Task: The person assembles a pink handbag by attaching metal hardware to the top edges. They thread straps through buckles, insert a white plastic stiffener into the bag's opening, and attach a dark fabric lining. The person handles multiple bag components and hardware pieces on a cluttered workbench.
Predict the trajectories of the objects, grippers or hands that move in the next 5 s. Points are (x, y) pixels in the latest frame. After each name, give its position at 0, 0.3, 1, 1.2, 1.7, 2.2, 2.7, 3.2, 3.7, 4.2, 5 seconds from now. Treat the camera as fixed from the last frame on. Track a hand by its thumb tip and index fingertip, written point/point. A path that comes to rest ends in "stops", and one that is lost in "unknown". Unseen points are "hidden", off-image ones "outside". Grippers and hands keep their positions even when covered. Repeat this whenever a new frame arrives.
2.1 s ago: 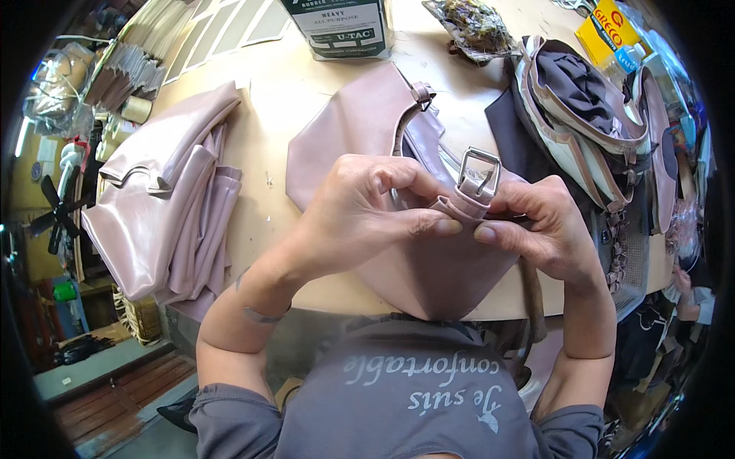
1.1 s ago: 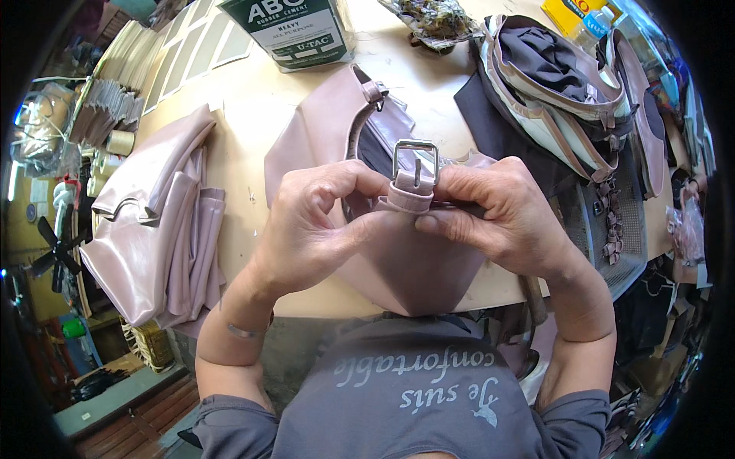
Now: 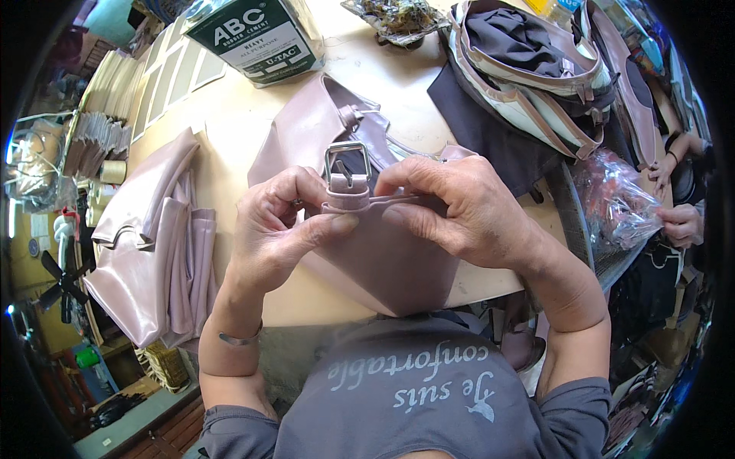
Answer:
pink leather handbag with buckles: (362, 201) (359, 203) (372, 200) (355, 198) (343, 218) (298, 276) (311, 276) (307, 261) (302, 261) (320, 254) (318, 249)
left hand: (349, 224)/(333, 211) (350, 223)/(337, 212) (348, 205)/(342, 193) (357, 218)/(360, 197) (343, 95)/(346, 91) (172, 262)/(184, 252) (259, 271)/(218, 180) (243, 234)/(241, 206) (233, 243)/(239, 165) (337, 233)/(339, 202) (326, 229)/(327, 220)
right hand: (389, 218)/(392, 200) (388, 217)/(385, 200) (451, 180)/(453, 173) (387, 249)/(393, 215) (398, 282)/(398, 249) (459, 205)/(467, 175) (420, 184)/(415, 171) (398, 157)/(395, 142) (400, 174)/(391, 154) (403, 169)/(399, 155) (389, 160)/(388, 142)

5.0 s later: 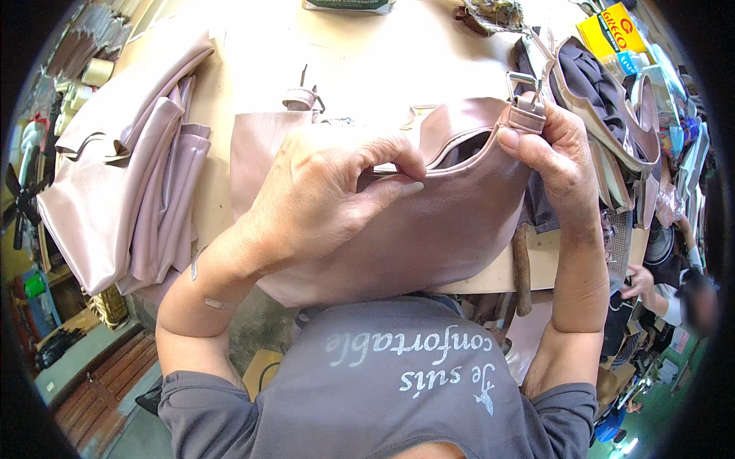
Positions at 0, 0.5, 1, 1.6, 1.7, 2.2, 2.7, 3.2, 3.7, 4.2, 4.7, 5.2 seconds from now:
pink leather handbag with buckles: (379, 207) (375, 207) (367, 205) (356, 209) (351, 209) (350, 208) (346, 206) (344, 202) (341, 200) (340, 201) (345, 202) (334, 204)
left hand: (395, 186)/(405, 175) (388, 187)/(398, 177) (368, 171)/(366, 162) (329, 183)/(333, 159) (315, 173)/(321, 150) (303, 161)/(299, 141) (279, 151)/(295, 123) (273, 136)/(288, 108) (274, 127)/(285, 109) (271, 125)/(284, 113) (277, 143)/(291, 91) (278, 137)/(291, 97)
right hand: (500, 139)/(493, 119) (474, 178)/(465, 155) (455, 172)/(463, 162) (395, 185)/(385, 172) (401, 185)/(374, 164) (407, 174)/(366, 155) (368, 163)/(368, 158) (361, 157)/(359, 149) (362, 154)/(360, 146) (326, 155)/(335, 150) (322, 149)/(331, 145) (301, 135)/(306, 123)

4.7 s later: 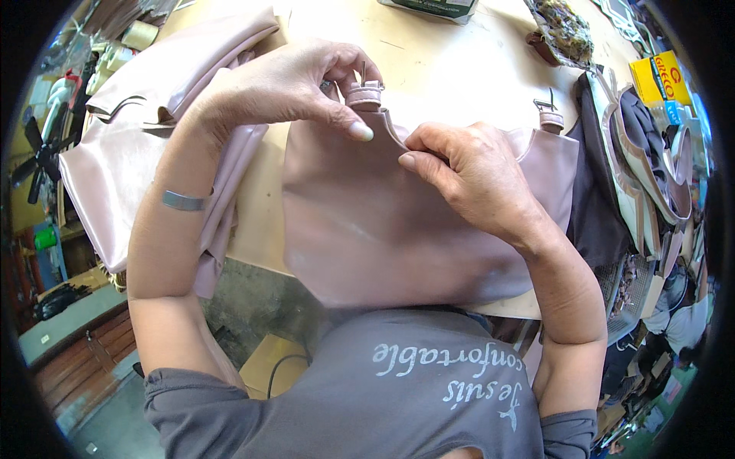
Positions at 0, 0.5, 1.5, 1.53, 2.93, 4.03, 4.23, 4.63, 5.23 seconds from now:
pink leather handbag with buckles: (423, 218) (411, 218) (419, 212) (422, 212) (504, 229) (526, 240) (527, 239) (511, 236) (479, 237)
left hand: (361, 143)/(379, 89) (364, 136)/(381, 96) (360, 135)/(380, 97) (362, 134)/(377, 100) (562, 181)/(560, 162) (557, 209)/(552, 183) (552, 211)/(545, 176) (539, 195)/(531, 160) (549, 198)/(543, 183)
right hand: (408, 158)/(415, 155) (388, 139)/(391, 127) (379, 115)/(377, 110) (381, 115)/(379, 112) (570, 196)/(565, 167) (567, 213)/(560, 181) (571, 209)/(564, 178) (561, 187)/(559, 165) (567, 206)/(559, 180)

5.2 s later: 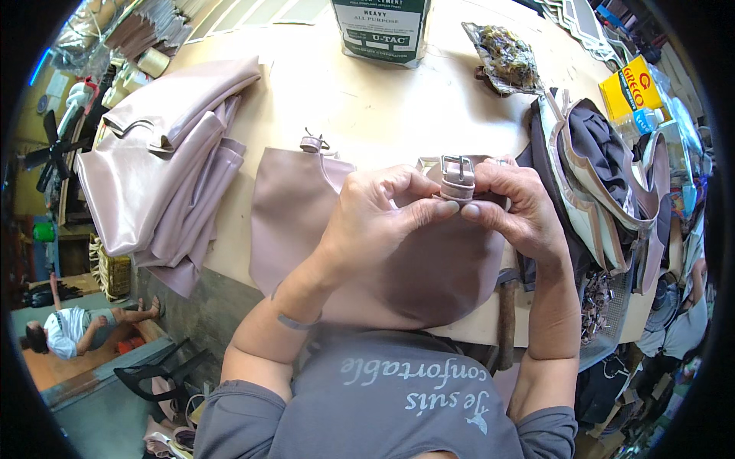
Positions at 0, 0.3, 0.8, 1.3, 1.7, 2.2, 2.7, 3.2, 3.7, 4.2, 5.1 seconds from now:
pink leather handbag with buckles: (377, 243) (388, 242) (408, 239) (415, 242) (404, 238) (394, 242) (388, 241) (381, 247) (365, 249) (360, 244) (361, 238)
left hand: (444, 208)/(440, 196) (449, 205)/(451, 190) (441, 193)/(441, 181) (438, 190)/(440, 185) (434, 177)/(431, 175) (431, 194)/(408, 197) (399, 181)/(388, 180) (371, 198)/(373, 188) (354, 198)/(355, 186) (343, 195)/(344, 178) (334, 177)/(328, 163)
right hand: (464, 213)/(457, 191) (456, 208)/(451, 188) (463, 184)/(464, 180) (451, 195)/(456, 185) (492, 169)/(483, 168) (472, 181)/(472, 175) (458, 169)/(464, 170) (473, 186)/(475, 176) (408, 201)/(410, 198) (385, 194)/(384, 191) (368, 184)/(366, 176)

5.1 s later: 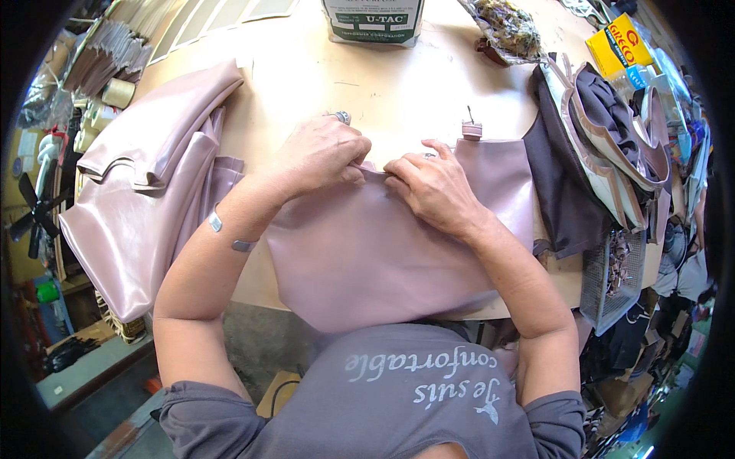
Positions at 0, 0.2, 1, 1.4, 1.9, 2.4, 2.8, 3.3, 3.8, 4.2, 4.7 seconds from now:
pink leather handbag with buckles: (396, 239) (395, 238) (392, 237) (394, 237) (395, 234) (416, 235) (415, 235) (420, 234) (432, 144) (405, 144) (393, 139)
left hand: (354, 179)/(345, 165) (347, 176)/(344, 161) (322, 169)/(333, 145) (335, 159)/(334, 149) (346, 151)/(339, 144) (298, 145)/(291, 152) (271, 135)/(265, 150) (250, 119)/(233, 129) (233, 183)/(214, 182) (207, 185)/(211, 168) (249, 120)/(247, 91)
right hand: (394, 180)/(389, 172) (383, 183)/(389, 180) (373, 178)/(371, 172) (356, 169)/(357, 165) (441, 164)/(440, 166) (491, 142)/(496, 134) (485, 133)/(493, 141) (518, 142)/(530, 143) (577, 134)/(581, 134) (575, 119)/(581, 86) (499, 89)/(490, 64)

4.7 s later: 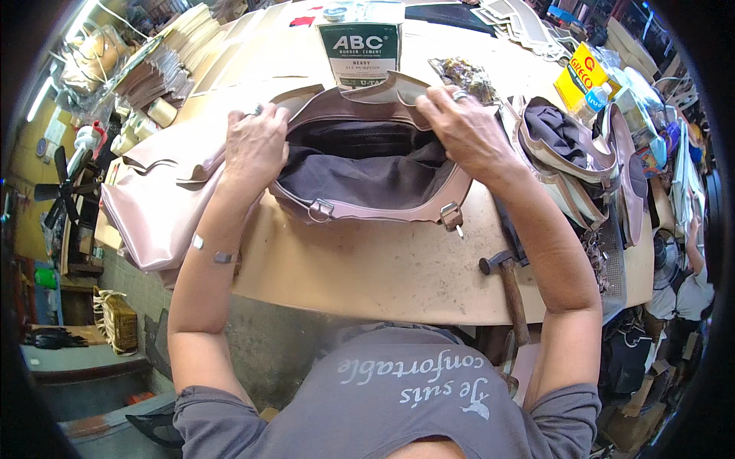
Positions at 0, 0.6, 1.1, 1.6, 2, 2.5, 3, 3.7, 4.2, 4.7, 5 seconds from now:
pink leather handbag with buckles: (365, 158) (365, 154) (365, 154) (368, 152) (367, 150) (372, 159) (367, 149) (351, 162) (358, 162) (361, 164) (361, 171)
left hand: (275, 142)/(277, 123) (311, 146)/(305, 137) (297, 155)/(305, 143) (320, 170)/(325, 158) (278, 154)/(274, 138) (242, 160)/(274, 124) (229, 157)/(255, 113) (240, 141)/(233, 123) (247, 133)/(241, 132) (241, 125)/(240, 131) (227, 129)/(223, 127)
right hand: (436, 120)/(427, 104) (435, 121)/(428, 110) (470, 130)/(456, 128) (458, 130)/(444, 129) (453, 120)/(451, 104) (497, 140)/(445, 113) (513, 159)/(497, 146) (489, 176)/(490, 168) (492, 185)/(490, 172) (495, 181)/(497, 174) (516, 223)/(510, 215)

